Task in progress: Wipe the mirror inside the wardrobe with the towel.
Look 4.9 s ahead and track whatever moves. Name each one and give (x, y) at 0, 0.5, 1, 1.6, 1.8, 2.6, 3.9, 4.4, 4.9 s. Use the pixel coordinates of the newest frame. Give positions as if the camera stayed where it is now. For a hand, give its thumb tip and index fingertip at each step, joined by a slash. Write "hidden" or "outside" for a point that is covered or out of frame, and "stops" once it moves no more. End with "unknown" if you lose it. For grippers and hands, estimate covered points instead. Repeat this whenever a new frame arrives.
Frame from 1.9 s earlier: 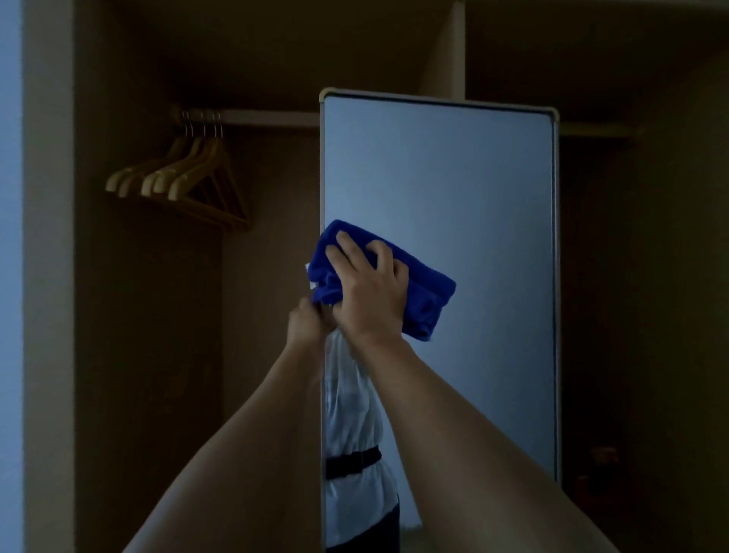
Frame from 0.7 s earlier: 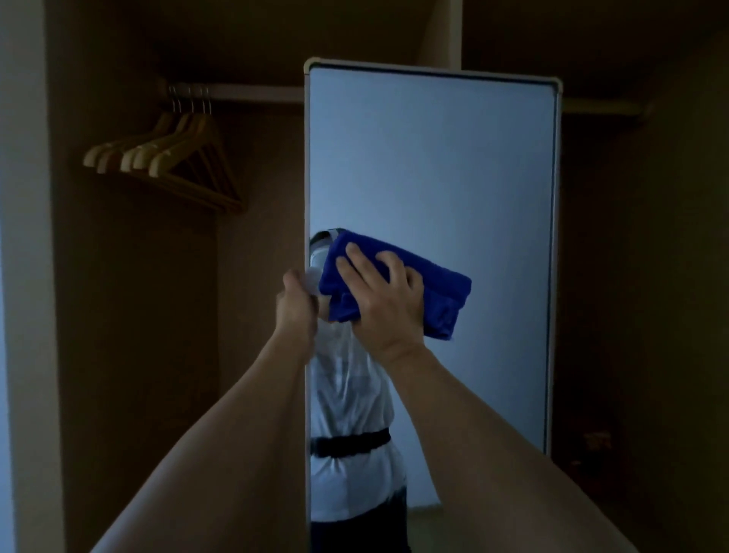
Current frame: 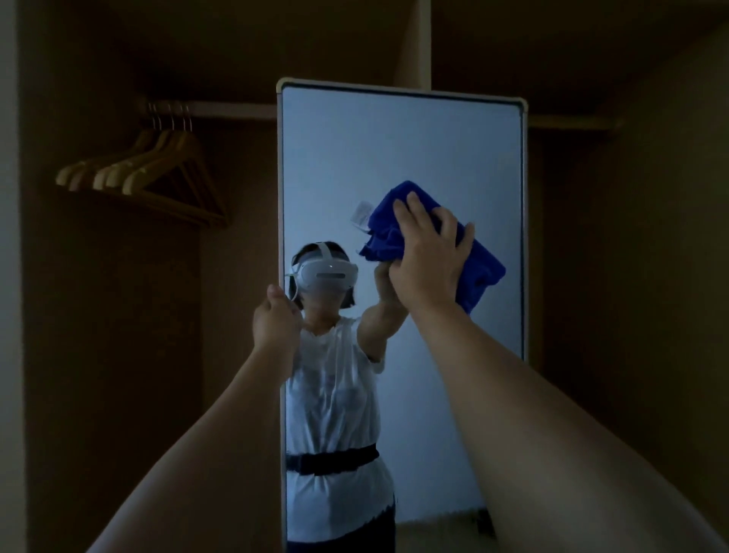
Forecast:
blue towel: (433, 244) (452, 225) (466, 294) (503, 285) (504, 312) (448, 309) (342, 349) (349, 391) (353, 416)
left hand: (268, 282)/(294, 305) (269, 282)/(296, 309) (269, 281)/(296, 305) (267, 283)/(294, 309) (266, 281)/(293, 307) (271, 331)/(295, 362) (264, 350)/(295, 361) (260, 348)/(289, 362) (270, 350)/(297, 373)
right hand: (399, 260)/(401, 204) (425, 235)/(434, 179) (437, 302)/(458, 252) (483, 275)/(517, 228) (482, 306)/(517, 260) (417, 311)/(443, 260) (302, 368)/(299, 321) (304, 425)/(298, 373) (314, 453)/(297, 407)

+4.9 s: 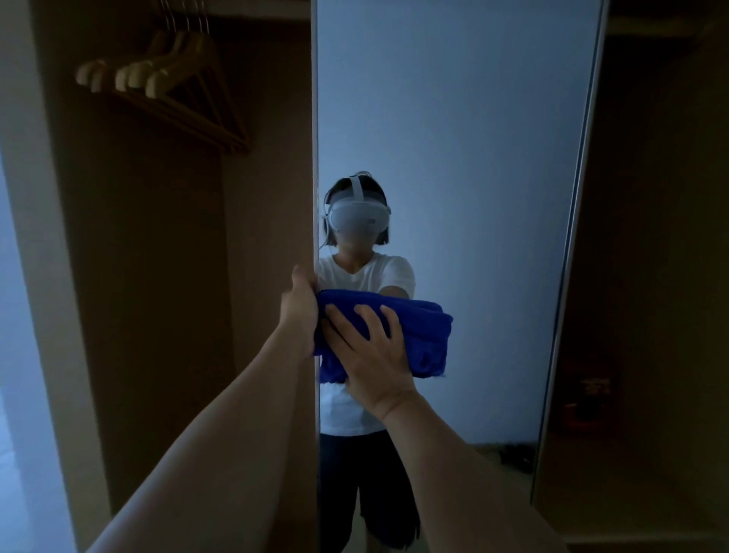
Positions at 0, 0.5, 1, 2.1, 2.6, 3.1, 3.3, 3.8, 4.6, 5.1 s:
blue towel: (383, 335) (407, 297) (402, 372) (481, 303) (526, 315) (531, 305) (515, 291) (455, 343) (390, 402) (374, 384)
left hand: (303, 270)/(328, 293) (303, 269)/(324, 300) (301, 294)/(324, 323) (299, 295)/(316, 319) (295, 298)/(314, 321) (295, 300)/(318, 329) (298, 301)/(318, 326) (303, 326)/(315, 354) (306, 348)/(318, 369) (301, 370)/(321, 378)
right hand: (345, 366)/(330, 323) (377, 319)/(362, 271) (376, 408)/(354, 364) (463, 320)/(448, 276) (506, 323)/(539, 279) (512, 295)/(552, 255) (493, 296)/(530, 250) (430, 364)/(445, 311) (371, 431)/(356, 378) (357, 407)/(334, 366)

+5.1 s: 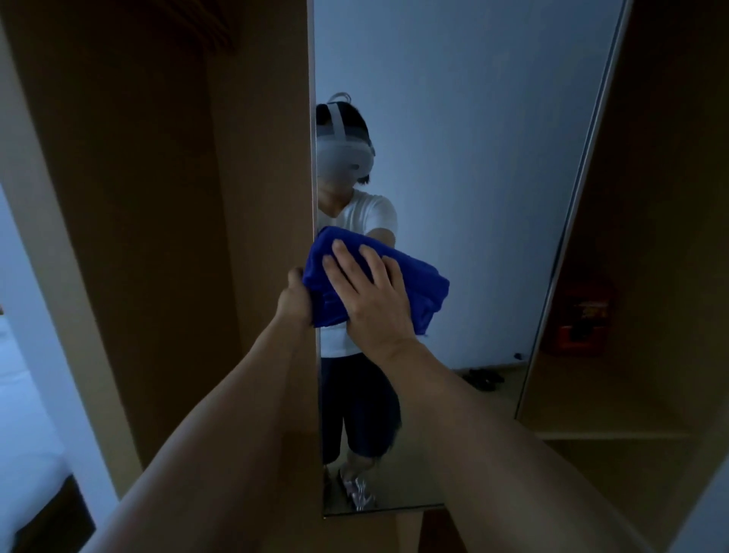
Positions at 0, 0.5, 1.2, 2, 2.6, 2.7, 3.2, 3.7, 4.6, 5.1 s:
blue towel: (376, 282) (377, 350) (407, 330) (391, 366) (392, 390) (413, 371) (444, 380) (467, 325) (487, 367) (412, 378)
left hand: (300, 271)/(321, 278) (306, 265)/(317, 285) (307, 294)/(320, 314) (306, 309)/(326, 334) (307, 316)/(318, 336) (306, 316)/(318, 338) (304, 319)/(316, 340) (304, 319)/(312, 343) (304, 330)/(314, 349) (308, 359)/(316, 378)
right hand: (357, 302)/(334, 264) (357, 375)/(334, 343) (394, 339)/(369, 315) (374, 375)/(352, 356) (385, 415)/(355, 397) (408, 387)/(376, 368) (436, 402)/(406, 378) (456, 341)/(446, 304) (467, 379)/(504, 342) (387, 387)/(390, 353)

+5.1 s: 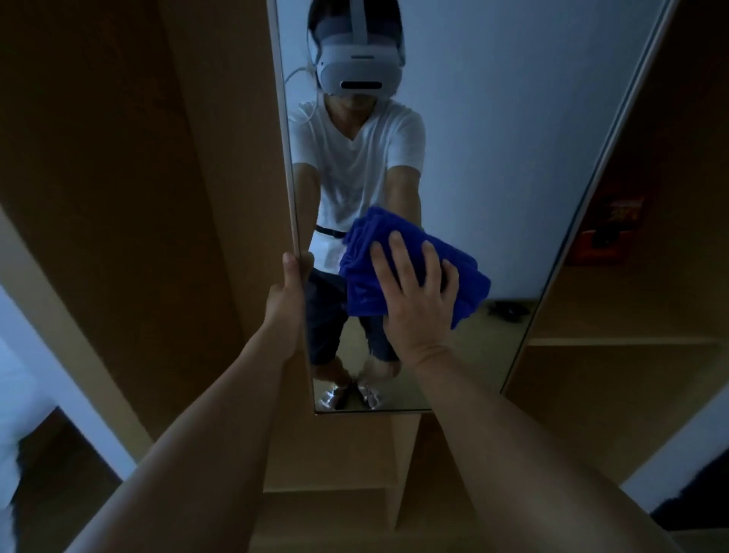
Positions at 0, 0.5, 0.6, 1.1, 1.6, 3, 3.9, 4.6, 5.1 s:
blue towel: (413, 271) (359, 330) (357, 339) (358, 362) (355, 394) (394, 385) (436, 361) (439, 347) (416, 377)
left hand: (285, 251)/(300, 279) (293, 257)/(317, 285) (293, 262)/(316, 287) (294, 299)/(315, 313) (295, 306)/(318, 330) (294, 298)/(299, 294) (291, 303)/(295, 298) (291, 306)/(296, 304) (295, 321)/(310, 320)
right hand: (383, 284)/(386, 239) (335, 346)/(317, 312) (334, 352)/(318, 321) (333, 377)/(320, 347) (330, 421)/(324, 387) (367, 407)/(361, 377) (409, 366)/(412, 338) (405, 350)/(420, 320) (387, 388)/(394, 359)

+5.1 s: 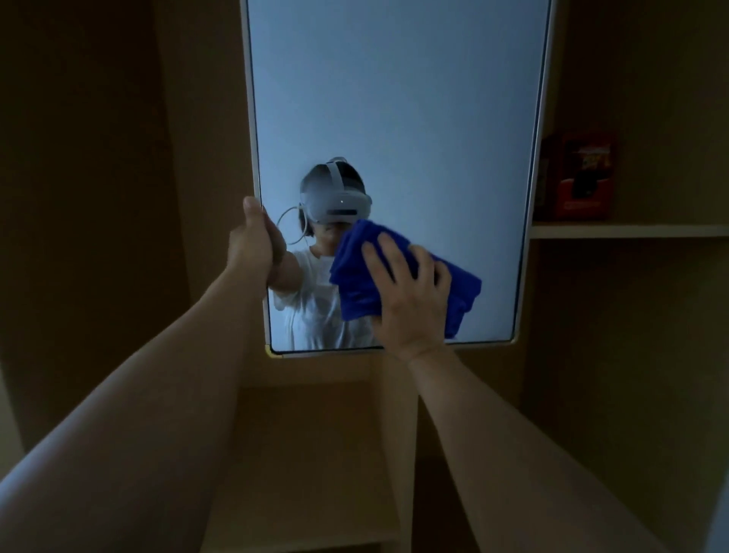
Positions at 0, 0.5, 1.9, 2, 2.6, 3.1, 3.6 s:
blue towel: (404, 279) (414, 338) (497, 347) (494, 354) (415, 366) (322, 383) (306, 388)
left hand: (247, 201)/(270, 231) (250, 235)/(265, 257) (245, 235)/(269, 267) (248, 235)/(268, 264) (248, 232)/(270, 266) stops
right hand: (368, 308)/(373, 250) (384, 363)/(388, 312) (477, 349)/(508, 320) (476, 356)/(506, 329) (388, 378)/(421, 338) (293, 414)/(305, 356) (274, 426)/(280, 359)

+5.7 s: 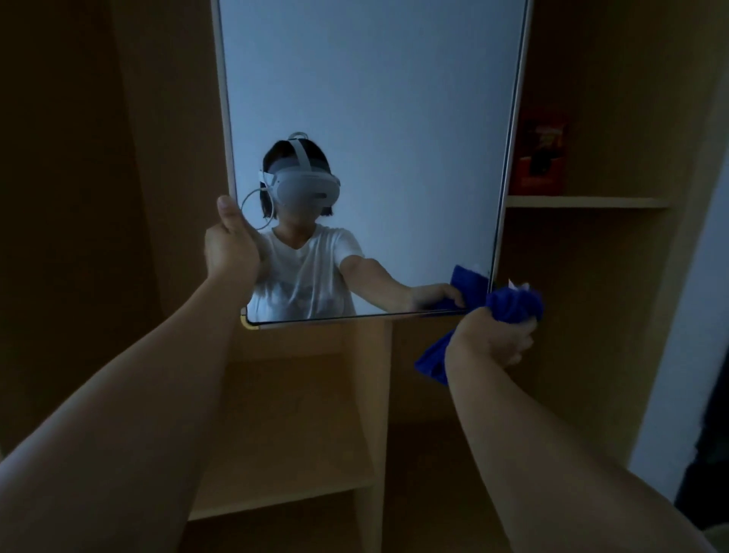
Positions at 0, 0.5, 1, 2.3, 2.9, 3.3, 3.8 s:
blue towel: (486, 326) (382, 311) (336, 336) (370, 254) (417, 277) (470, 238) (467, 248)
left hand: (224, 194)/(248, 230) (224, 195)/(254, 229) (229, 194)/(244, 230) (227, 196)/(233, 227) (223, 200)/(232, 227) (222, 199)/(232, 228) (221, 197)/(241, 229)
right hand: (483, 314)/(529, 315) (345, 319)/(372, 271) (301, 361)/(294, 313) (333, 269)/(330, 228) (377, 281)/(394, 242) (441, 242)/(480, 199) (440, 248)/(480, 206)

